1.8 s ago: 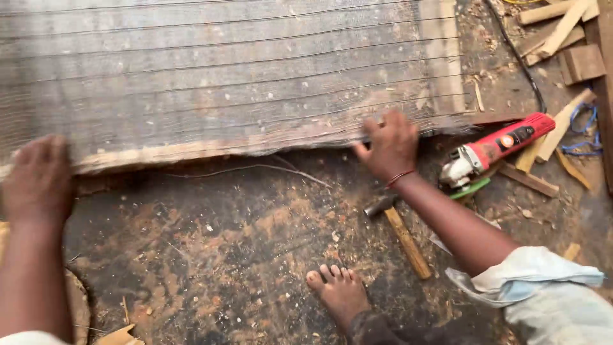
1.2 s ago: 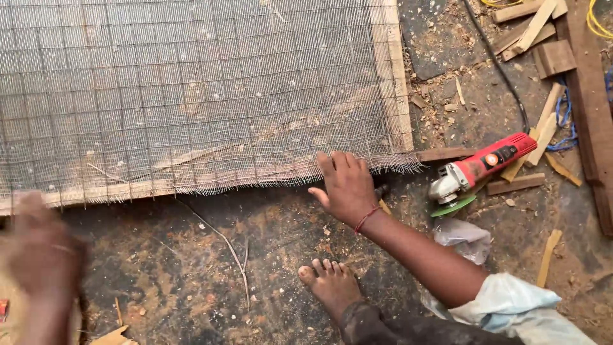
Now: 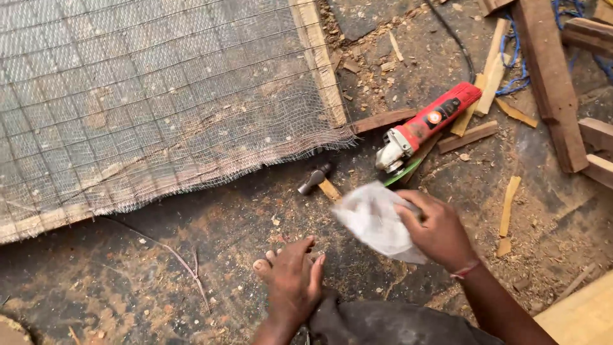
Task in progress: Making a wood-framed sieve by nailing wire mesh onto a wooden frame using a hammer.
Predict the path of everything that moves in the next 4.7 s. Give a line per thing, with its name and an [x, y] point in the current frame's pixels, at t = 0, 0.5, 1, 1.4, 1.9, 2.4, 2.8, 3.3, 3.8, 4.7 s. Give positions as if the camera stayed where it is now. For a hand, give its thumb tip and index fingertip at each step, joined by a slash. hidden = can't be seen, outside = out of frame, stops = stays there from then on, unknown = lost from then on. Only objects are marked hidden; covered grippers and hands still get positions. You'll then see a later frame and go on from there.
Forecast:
clear plastic bag of nails: [379, 222] [271, 214] [277, 207] [281, 210] [285, 206] [268, 221] [270, 220] [269, 216] [267, 235] [267, 235]
wooden-handled hammer: [331, 193] [331, 193] [331, 193] [331, 193] [331, 193] [331, 193] [331, 193] [331, 193] [334, 204] [343, 221]
left hand: [324, 262]/[314, 243] [263, 222]/[265, 212] [277, 202]/[274, 200] [277, 210]/[276, 219] [280, 193]/[280, 207] [261, 217]/[261, 221] [261, 211]/[262, 216] [264, 228]/[267, 229] [242, 243]/[255, 240] [280, 146]/[280, 144]
right hand: [399, 210]/[400, 195] [288, 207]/[282, 194] [289, 197]/[285, 187] [288, 205]/[285, 199] [300, 204]/[294, 197] [287, 224]/[281, 217] [287, 220]/[283, 211] [295, 222]/[291, 213] [337, 217]/[346, 189] [344, 238]/[349, 214]

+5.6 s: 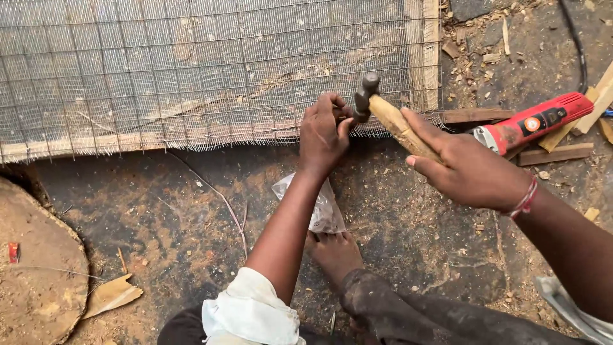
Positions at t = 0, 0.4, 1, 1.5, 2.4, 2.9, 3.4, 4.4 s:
wooden-handled hammer: [397, 125] [398, 113] [411, 116] [399, 127] [386, 142] [392, 133] [379, 144] [381, 188]
left hand: [350, 118]/[341, 104] [349, 119]/[341, 107] [336, 117]/[337, 109] [331, 138]/[326, 114] [328, 137]/[331, 125] [328, 138]/[331, 123] [329, 140]/[332, 124] [318, 143]/[325, 123]
right hand: [405, 159]/[405, 95] [409, 148]/[414, 84] [420, 168]/[418, 114] [410, 166]/[413, 121] [407, 170]/[410, 122] [403, 169]/[399, 121] [397, 173]/[397, 128] [385, 214]/[386, 209]

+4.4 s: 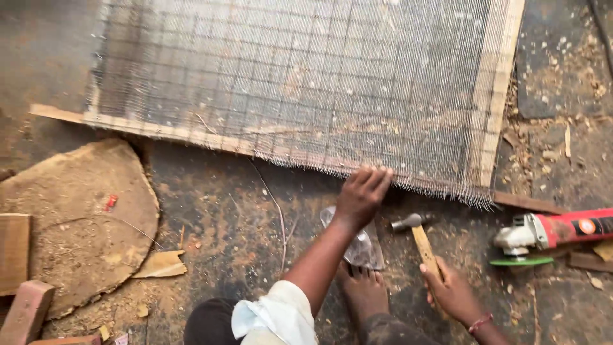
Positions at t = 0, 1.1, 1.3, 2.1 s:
clear plastic bag of nails: [358, 241] [358, 241] [358, 241] [370, 234]
left hand: [378, 185]/[389, 170] [354, 248]/[358, 237] [360, 235]/[360, 231] [374, 234]/[373, 228]
right hand: [422, 270]/[424, 267] [408, 271]/[414, 261] [351, 270]/[354, 257] [421, 270]/[434, 260]

